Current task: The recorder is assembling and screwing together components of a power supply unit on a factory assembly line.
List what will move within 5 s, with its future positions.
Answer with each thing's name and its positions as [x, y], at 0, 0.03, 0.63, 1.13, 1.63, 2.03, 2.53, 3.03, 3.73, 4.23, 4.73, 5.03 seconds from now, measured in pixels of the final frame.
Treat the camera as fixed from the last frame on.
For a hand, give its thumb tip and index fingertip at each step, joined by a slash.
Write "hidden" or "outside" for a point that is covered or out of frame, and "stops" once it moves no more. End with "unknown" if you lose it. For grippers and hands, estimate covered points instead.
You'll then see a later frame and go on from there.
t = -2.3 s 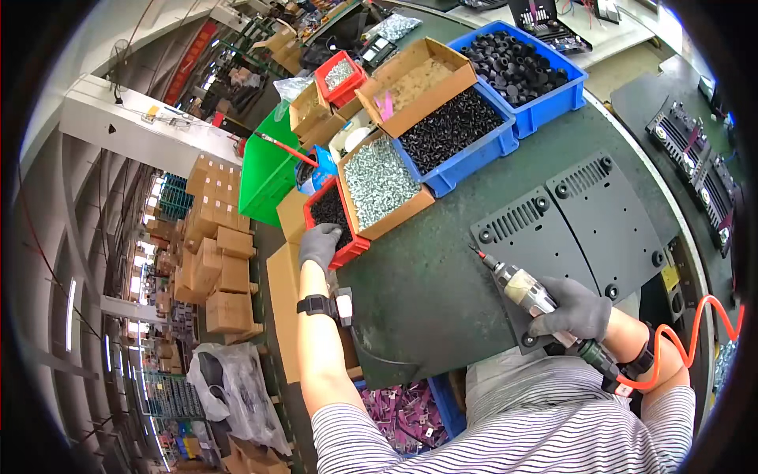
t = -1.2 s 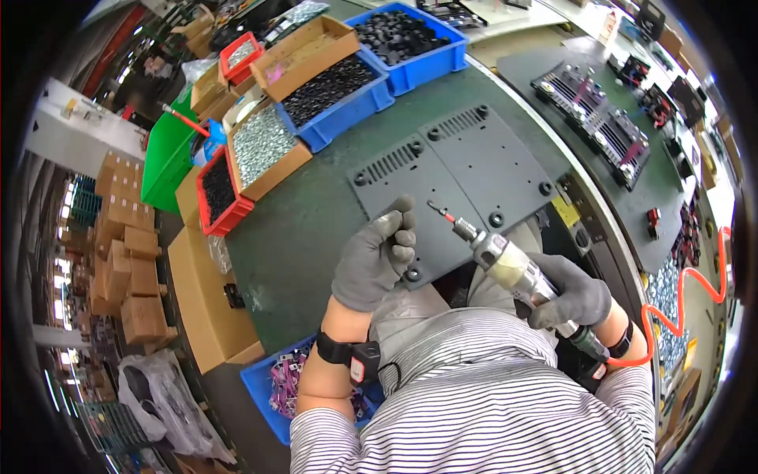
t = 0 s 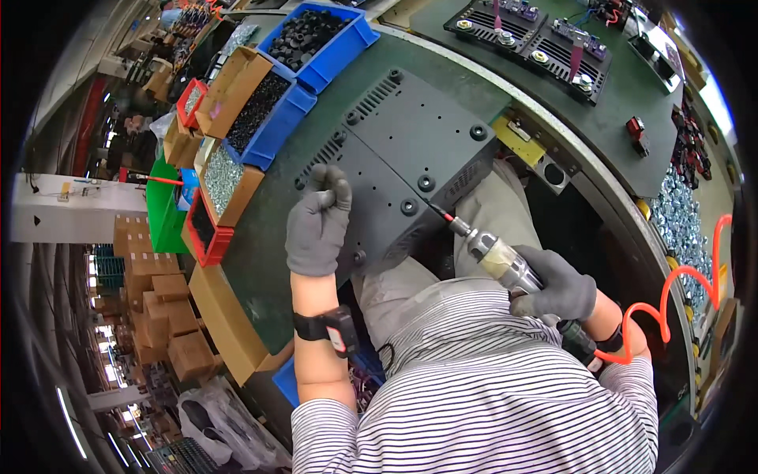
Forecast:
pneumatic screwdriver with orange hose: [512, 269] [511, 267] [502, 266] [501, 266] [498, 264] [496, 263] [496, 263] [496, 262] [499, 263] [506, 261] [464, 284] [451, 290]
left hand: [330, 182]/[339, 170] [321, 183]/[326, 168] [318, 191]/[315, 175] [312, 187]/[319, 172] [302, 181]/[317, 172] [301, 181]/[315, 171] [304, 182]/[320, 172] [305, 180]/[316, 170] [416, 175]/[416, 167] [366, 168]/[368, 160] [333, 243]/[353, 236] [340, 245]/[359, 240]
right hand: [514, 314]/[500, 272] [514, 311]/[502, 270] [503, 303]/[496, 266] [501, 303]/[494, 264] [501, 298]/[494, 270] [498, 296]/[495, 275] [500, 297]/[490, 268] [502, 298]/[496, 262] [497, 293]/[488, 261] [508, 298]/[498, 259] [480, 329]/[451, 282] [464, 336]/[438, 284]

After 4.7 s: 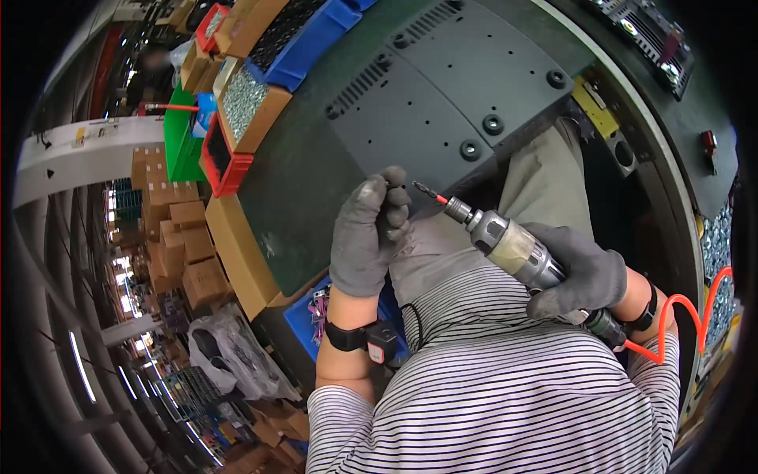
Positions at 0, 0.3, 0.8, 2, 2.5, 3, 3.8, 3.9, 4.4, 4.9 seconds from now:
pneumatic screwdriver with orange hose: [523, 257] [513, 261] [504, 264] [558, 233] [555, 228] [546, 220] [632, 246] [664, 256] [658, 198] [642, 174]
dark metal chassis panel with feet: [405, 128] [405, 128] [405, 128] [387, 142] [390, 131] [390, 125] [343, 120] [334, 119] stops
dark metal chassis panel with feet: [483, 65] [483, 65] [483, 65] [483, 65] [483, 65] [483, 65] [483, 65] [483, 65] [503, 82] [539, 116]
small black screw: hidden [399, 191] [394, 201] [437, 126] [422, 123] [417, 116] hidden hidden hidden hidden
left hand: [373, 181]/[397, 175] [380, 184]/[404, 180] [379, 187]/[399, 184] [418, 141]/[382, 134] [420, 141]/[382, 135] [418, 138]/[379, 133] [336, 123]/[307, 92] [424, 222]/[422, 197] [530, 168]/[508, 147] [536, 140]/[517, 118]
right hand: [533, 316]/[507, 251] [515, 322]/[492, 250] [509, 324]/[484, 253] [571, 306]/[551, 229] [572, 306]/[540, 237] [557, 297]/[528, 234] [640, 282]/[620, 246] [671, 255]/[655, 245] [664, 170]/[647, 178] [669, 166]/[649, 169]

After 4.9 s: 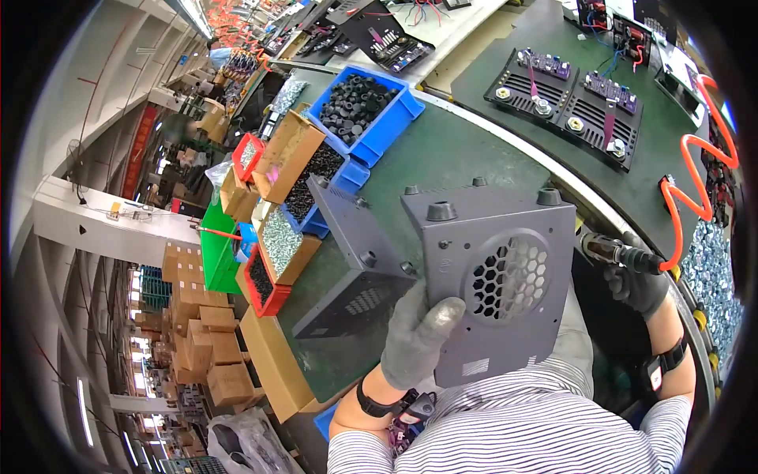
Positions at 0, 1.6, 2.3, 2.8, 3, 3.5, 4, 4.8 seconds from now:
pneumatic screwdriver with orange hose: [614, 250] hidden hidden hidden [621, 228] stops
dark metal chassis panel with feet: [491, 261] [455, 169] [465, 181] [472, 187] [441, 154] hidden hidden hidden
left hand: [462, 301]/[466, 276] [371, 378]/[363, 279] [409, 389]/[353, 280] [428, 373]/[395, 264] [481, 371]/[435, 298] [618, 442]/[660, 444] [670, 298]/[691, 271] [642, 237]/[633, 226]
right hand: [631, 234]/[612, 248] [676, 221]/[590, 117] [668, 337]/[614, 208] [662, 255]/[610, 171] [607, 282]/[591, 218] unknown

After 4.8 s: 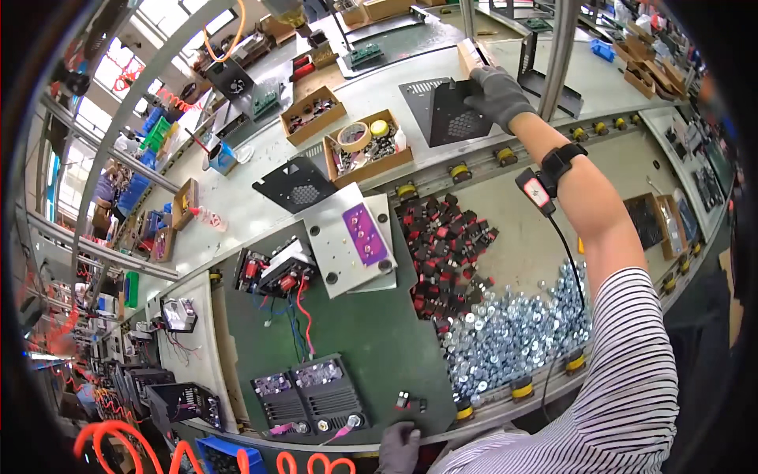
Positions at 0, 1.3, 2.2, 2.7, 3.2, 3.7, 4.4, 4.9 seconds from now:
bare dark metal chassis panel: [545, 81] [534, 77] [498, 15] [470, 218] outside outside outside [335, 473]
left hand: [418, 431]/[409, 425] [398, 450]/[394, 447] [408, 438]/[397, 429] [429, 448]/[424, 432] outside outside outside outside
right hand: [471, 99]/[474, 80] [514, 52]/[526, 37] [505, 28]/[505, 22] [596, 204]/[631, 142] outside outside outside outside

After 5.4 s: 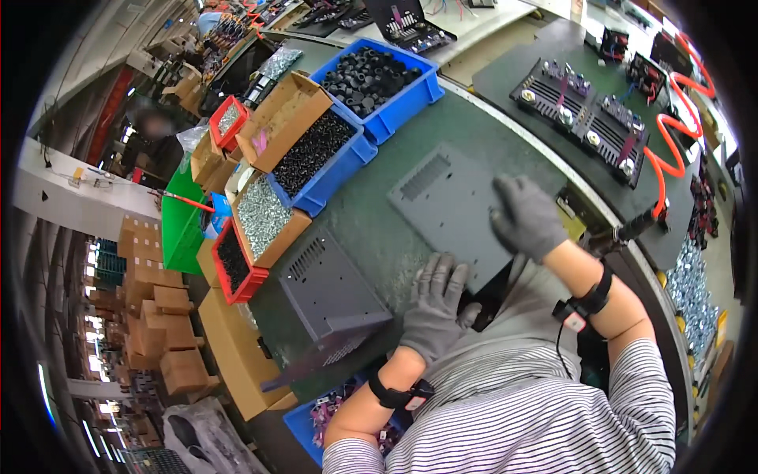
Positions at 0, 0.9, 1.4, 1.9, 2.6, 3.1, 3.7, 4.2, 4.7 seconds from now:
left hand: [473, 308]/[463, 268] [471, 302]/[469, 269] [470, 298]/[470, 272] [467, 296]/[467, 270] [468, 296]/[466, 271] [467, 295]/[465, 272] [469, 299]/[465, 269] [411, 373]/[423, 357] [349, 349]/[326, 324]
right hand: [502, 211]/[508, 179] [388, 86]/[377, 79] [364, 82]/[354, 74] [354, 71]/[355, 69] [409, 187]/[401, 177] [437, 194]/[423, 179] [367, 111]/[364, 105] [350, 89]/[358, 87] [463, 201]/[462, 187]

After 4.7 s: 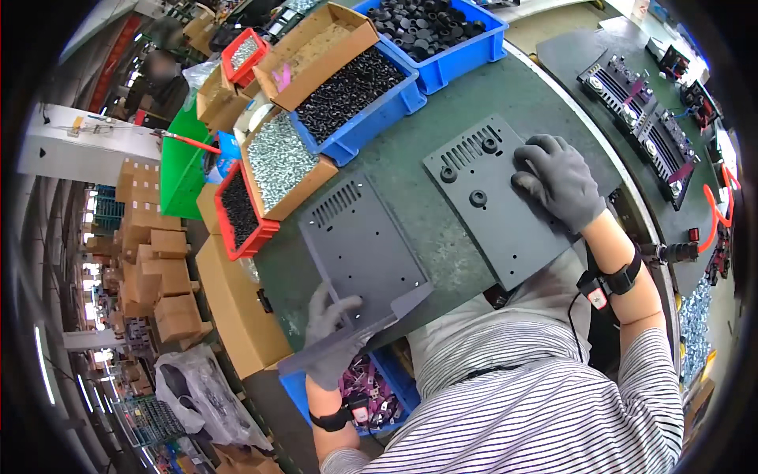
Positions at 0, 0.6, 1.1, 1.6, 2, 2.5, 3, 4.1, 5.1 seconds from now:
pneumatic screwdriver with orange hose: [659, 254] [659, 254] [646, 255] [642, 251] [645, 252] [684, 253] [666, 232] [661, 228] [618, 151]
dark metal chassis panel with feet: [361, 263] [374, 241] stops
small silver screw: hidden hidden hidden hidden hidden [452, 323] hidden hidden [522, 213]
left hand: [371, 324]/[348, 295] [295, 235]/[294, 214] [290, 176]/[291, 167] [260, 166]/[266, 162] [216, 151]/[236, 157] [459, 330]/[486, 322] [471, 271]/[486, 266] [511, 234]/[525, 225] [495, 268]/[517, 262]
right hand: [524, 179]/[525, 163] [611, 226]/[604, 220] [635, 273]/[635, 264] [637, 263]/[644, 243] [632, 261]/[638, 238] [683, 258]/[700, 234] [680, 238]/[668, 168] [667, 240]/[666, 168] [646, 124]/[621, 82]

